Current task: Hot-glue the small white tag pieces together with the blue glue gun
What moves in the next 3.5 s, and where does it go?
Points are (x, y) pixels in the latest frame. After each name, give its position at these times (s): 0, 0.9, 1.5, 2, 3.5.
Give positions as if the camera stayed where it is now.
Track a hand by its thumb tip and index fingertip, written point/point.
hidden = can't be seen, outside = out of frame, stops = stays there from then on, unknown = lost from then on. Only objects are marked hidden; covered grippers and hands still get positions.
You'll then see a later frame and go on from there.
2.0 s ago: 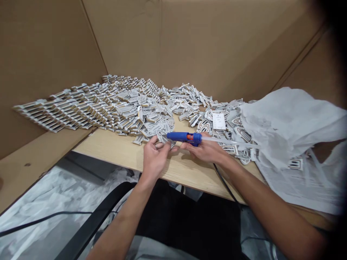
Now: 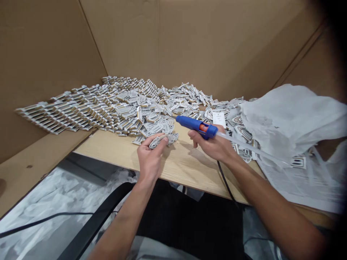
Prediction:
blue hot glue gun: (197, 126) (184, 141) (184, 142) (183, 142) (231, 103)
right hand: (188, 131)/(195, 140) (178, 149)/(188, 152) (178, 150)/(189, 152) (178, 151)/(189, 152) (229, 98)/(217, 115)

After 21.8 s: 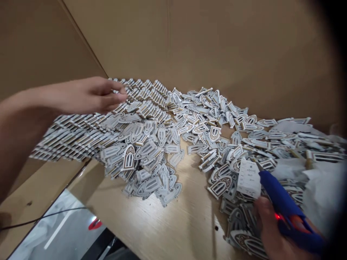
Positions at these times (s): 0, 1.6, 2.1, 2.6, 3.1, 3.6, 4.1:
blue hot glue gun: hidden hidden (275, 203) (280, 204) (283, 204) (276, 205) (277, 209)
left hand: (129, 99)/(119, 109) (70, 109)/(57, 121) unknown

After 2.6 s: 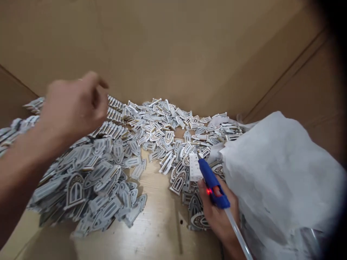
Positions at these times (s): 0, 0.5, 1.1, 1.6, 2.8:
blue hot glue gun: (213, 183) (215, 183) (212, 186) (212, 188) (213, 173)
left hand: (118, 99)/(116, 95) (176, 129)/(173, 129) (165, 124)/(165, 122) unknown
right hand: (200, 181)/(204, 188) (202, 180)/(206, 189) (201, 183)/(205, 190) (201, 184)/(206, 193) (203, 176)/(205, 173)

